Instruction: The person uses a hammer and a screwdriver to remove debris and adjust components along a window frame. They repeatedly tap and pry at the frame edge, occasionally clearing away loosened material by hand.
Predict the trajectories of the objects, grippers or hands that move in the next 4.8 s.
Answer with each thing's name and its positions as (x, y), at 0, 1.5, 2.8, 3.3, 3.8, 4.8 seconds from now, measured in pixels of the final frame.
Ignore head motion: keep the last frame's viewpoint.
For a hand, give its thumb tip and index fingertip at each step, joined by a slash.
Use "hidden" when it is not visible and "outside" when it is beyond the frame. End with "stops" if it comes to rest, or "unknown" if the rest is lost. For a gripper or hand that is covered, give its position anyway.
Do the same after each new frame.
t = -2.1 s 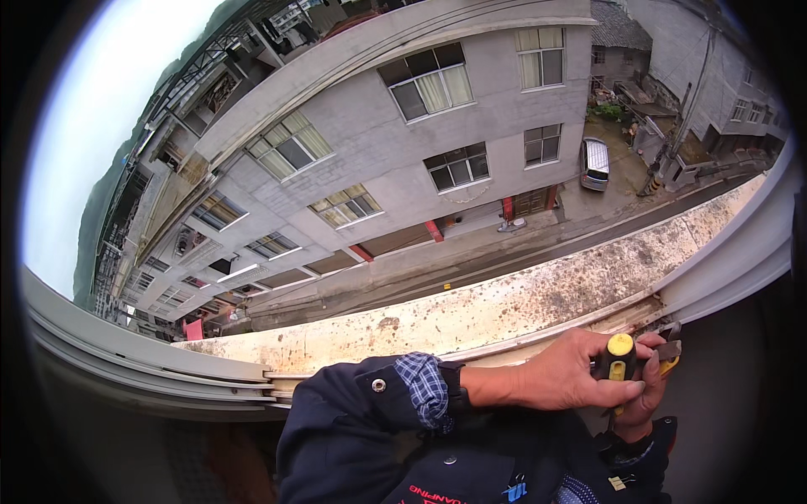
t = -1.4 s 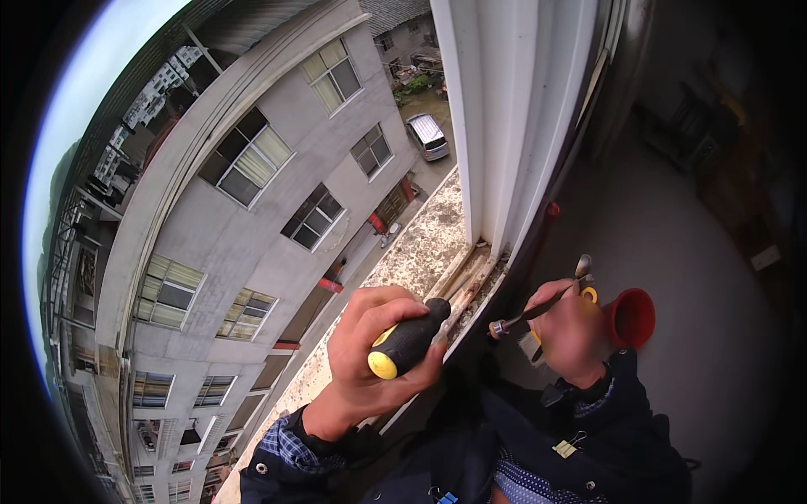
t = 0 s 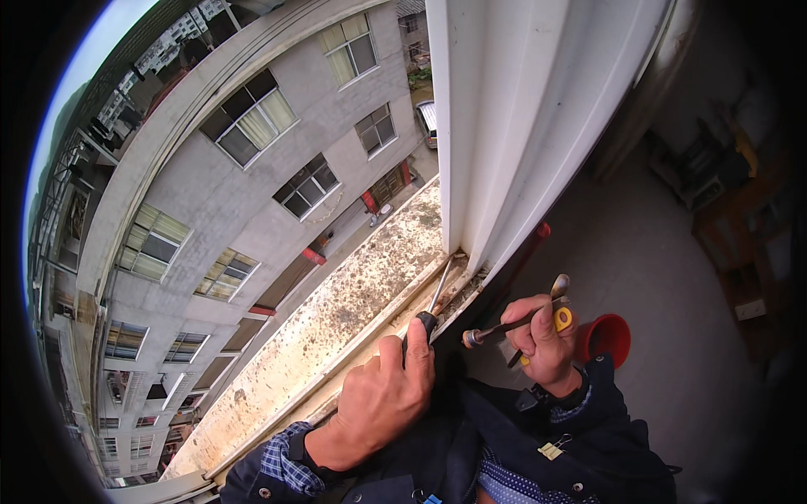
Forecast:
black and yellow screwdriver: (426, 321) (426, 323) (422, 276) (431, 262) (445, 251) (435, 253)
metal hammer tool bunched with yellow brush and scraper: (523, 321) (470, 377) (483, 333) (513, 343) (485, 308) (554, 309)
left hand: (420, 359)/(413, 320) (453, 326)/(445, 303) (455, 295)/(434, 256) (461, 280)/(447, 246) (467, 271)/(464, 236) (470, 278)/(458, 249)
right hand: (546, 310)/(506, 318) (457, 380)/(441, 370) (477, 339)/(451, 325) (519, 351)/(500, 356) (517, 323)/(502, 324) (579, 331)/(551, 337)

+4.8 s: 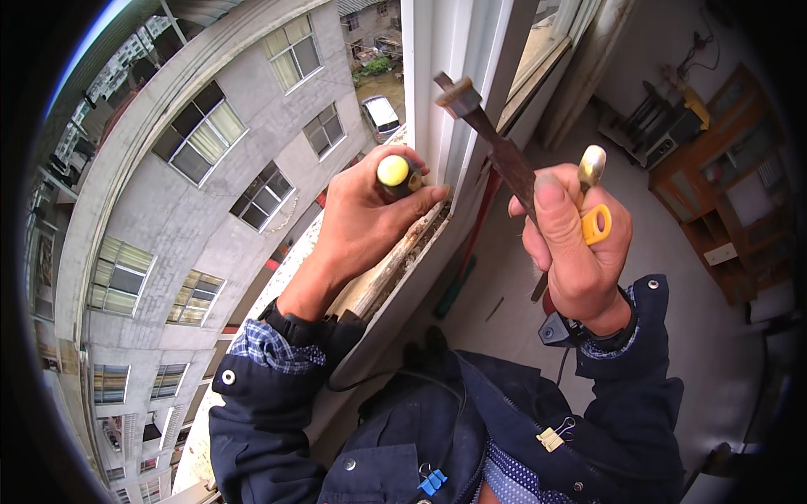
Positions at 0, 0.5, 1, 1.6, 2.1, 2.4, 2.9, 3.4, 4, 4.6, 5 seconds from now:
black and yellow screwdriver: (402, 179) (433, 262) (436, 282) (422, 277) (417, 277) (409, 274) (409, 273) (402, 273) (396, 270) stops
metal hammer tool bunched with yellow brush and scraper: (520, 176) (511, 258) (509, 307) (456, 371) (454, 375) (446, 380) (437, 322) (425, 380) (428, 358) (435, 342) (429, 383)
left hand: (438, 197)/(422, 173) (446, 272)/(440, 238) (447, 288)/(447, 251) (443, 283)/(437, 250) (435, 275)/(428, 245) (431, 272)/(423, 245) (431, 271)/(423, 245) (427, 271)/(419, 243) stops
right hand: (547, 188)/(524, 208) (525, 260)/(512, 268) (512, 307)/(508, 304) (470, 367)/(459, 362) (457, 363)/(463, 359) (452, 363)/(458, 362) (444, 337)/(454, 332) (430, 374)/(445, 363) (429, 361)/(442, 354) (439, 352)/(449, 345) (432, 362)/(445, 357)

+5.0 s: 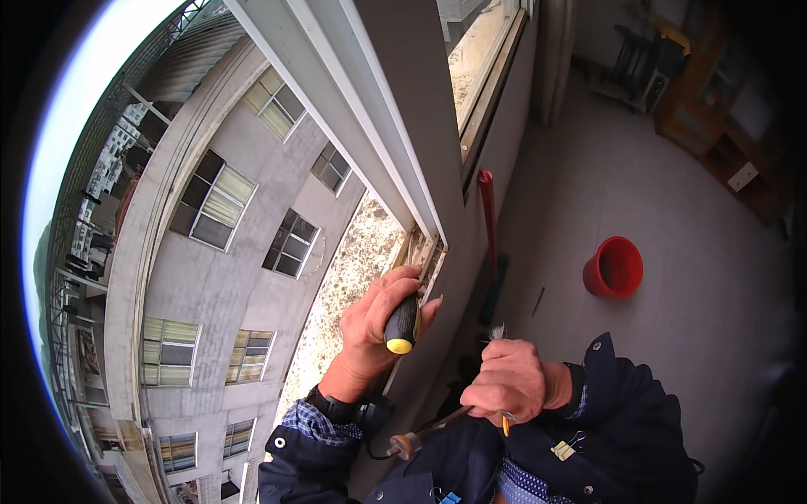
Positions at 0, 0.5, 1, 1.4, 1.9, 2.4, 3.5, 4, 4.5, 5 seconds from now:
black and yellow screwdriver: (403, 312) (395, 308) (381, 295) (383, 291) (385, 285) (387, 300) (390, 290) (400, 288) (399, 291) (390, 291)
metal hammer tool bunched with yellow brush and scraper: (458, 413) (468, 365) (457, 355) (449, 351) (434, 360) (429, 368) (449, 364) (446, 356) (447, 348) (438, 358)
left hand: (433, 303)/(415, 281) (426, 314)/(413, 281) (388, 321)/(380, 282) (382, 317)/(371, 286) (377, 306)/(373, 277) (388, 326)/(375, 296) (397, 310)/(383, 277) (403, 311)/(391, 284) (405, 317)/(391, 287) (397, 312)/(381, 280)
right hand: (460, 392)/(468, 387) (474, 362)/(480, 359) (464, 354)/(472, 353) (457, 346)/(464, 345) (444, 351)/(451, 350) (440, 361)/(448, 363) (460, 357)/(463, 360) (459, 352)/(463, 351) (459, 343)/(463, 344) (451, 352)/(454, 353)

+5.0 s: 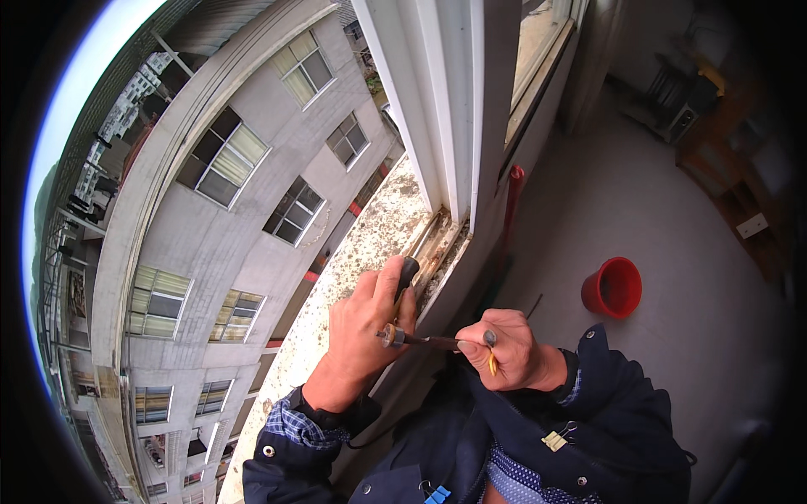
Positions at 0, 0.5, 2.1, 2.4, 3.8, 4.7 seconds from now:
black and yellow screwdriver: (407, 270) (398, 265) (402, 252) (404, 262) (465, 269) (530, 254)
metal hammer tool bunched with yellow brush and scraper: (446, 344) (442, 365) (466, 353) (470, 348) (531, 320) (556, 295)
left hand: (411, 292)/(401, 257) (390, 285)/(389, 258) (392, 270)/(391, 248) (399, 289)/(392, 264) (497, 314)/(500, 283) (515, 264)/(520, 226)
right hand: (460, 340)/(464, 342) (456, 363)/(460, 368) (478, 349)/(482, 355) (482, 347)/(486, 353) (541, 324)/(532, 325) (589, 294)/(570, 309)

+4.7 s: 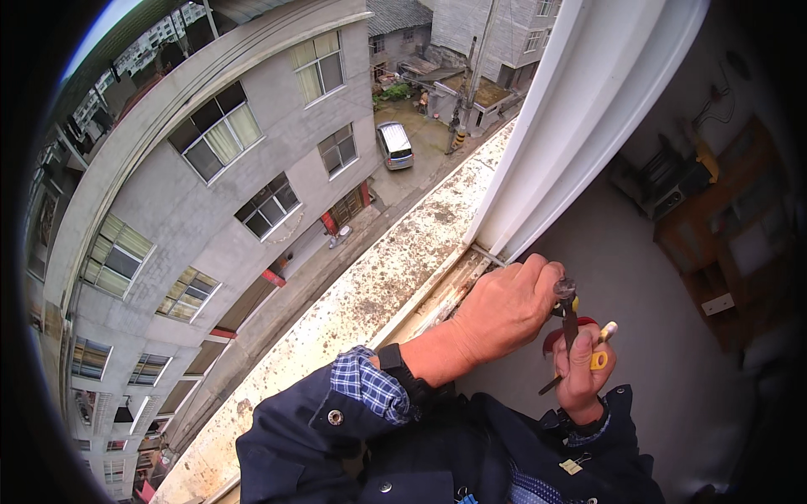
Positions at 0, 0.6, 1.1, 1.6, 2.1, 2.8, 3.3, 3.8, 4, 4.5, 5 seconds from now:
black and yellow screwdriver: (555, 296) (562, 287) (522, 253) (442, 221) (442, 206) (449, 197) (428, 203) (405, 198) (414, 205) (418, 203) (407, 227)
metal hammer tool bunched with yellow brush and scraper: (571, 333) (670, 373) (626, 331) (558, 283) (522, 252) (507, 237) (504, 229) (502, 214) (502, 224) (469, 247) (517, 253)
left hand: (538, 303)/(553, 271) (546, 289)/(552, 265) (529, 265)/(527, 234) (480, 235)/(473, 205) (476, 233)/(466, 201) (479, 227)/(474, 204) (460, 223)/(454, 203) (447, 222)/(441, 204) (446, 226)/(439, 208) (451, 227)/(444, 204) (433, 240)/(426, 217)
right hand: (600, 334)/(579, 346) (659, 361)/(632, 367) (646, 334)/(613, 346) (590, 307)/(563, 322) (556, 268)/(545, 293) (539, 249)/(534, 275) (526, 239)/(520, 253) (531, 241)/(523, 261) (513, 244)/(516, 258) (505, 255)/(511, 262) (542, 264)/(536, 278)

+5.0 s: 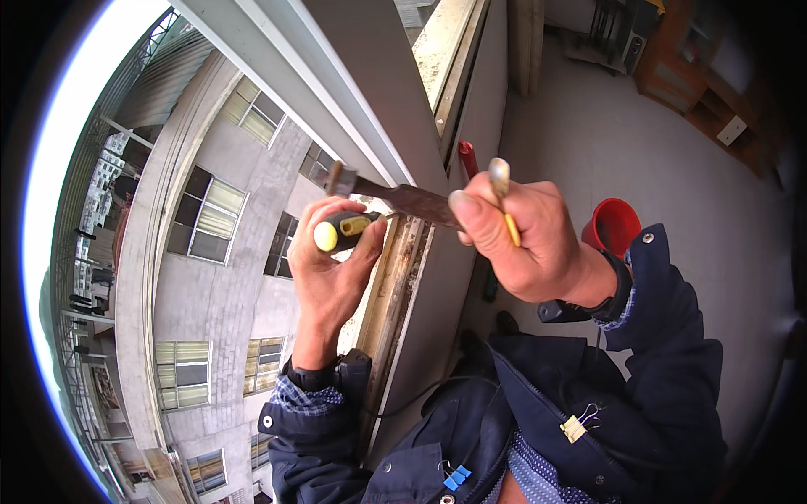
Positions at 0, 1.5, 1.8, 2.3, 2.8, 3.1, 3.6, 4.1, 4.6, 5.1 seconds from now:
black and yellow screwdriver: (347, 228) (381, 284) (376, 275) (376, 276) (389, 281) (399, 279) (390, 282) (376, 273) (396, 286) (419, 280)
metal hammer tool bunched with yellow brush and scraper: (426, 207) (465, 210) (426, 171) (416, 172) (417, 175) (422, 176) (437, 173) (439, 166) (439, 164) (444, 162)
left hand: (375, 226)/(359, 210) (393, 310)/(372, 275) (382, 290)/(365, 265) (381, 298)/(366, 268) (400, 305)/(377, 276) (410, 300)/(382, 274) (398, 306)/(377, 277) (384, 294)/(368, 272) (409, 306)/(384, 282) (435, 291)/(408, 284)
right hand: (453, 205)/(464, 217) (487, 198)/(498, 228) (439, 162)/(449, 181) (428, 162)/(440, 180) (429, 164)/(438, 183) (432, 166)/(444, 183) (442, 165)/(453, 176) (447, 163)/(453, 176) (450, 158)/(453, 175) (451, 161)/(461, 175)

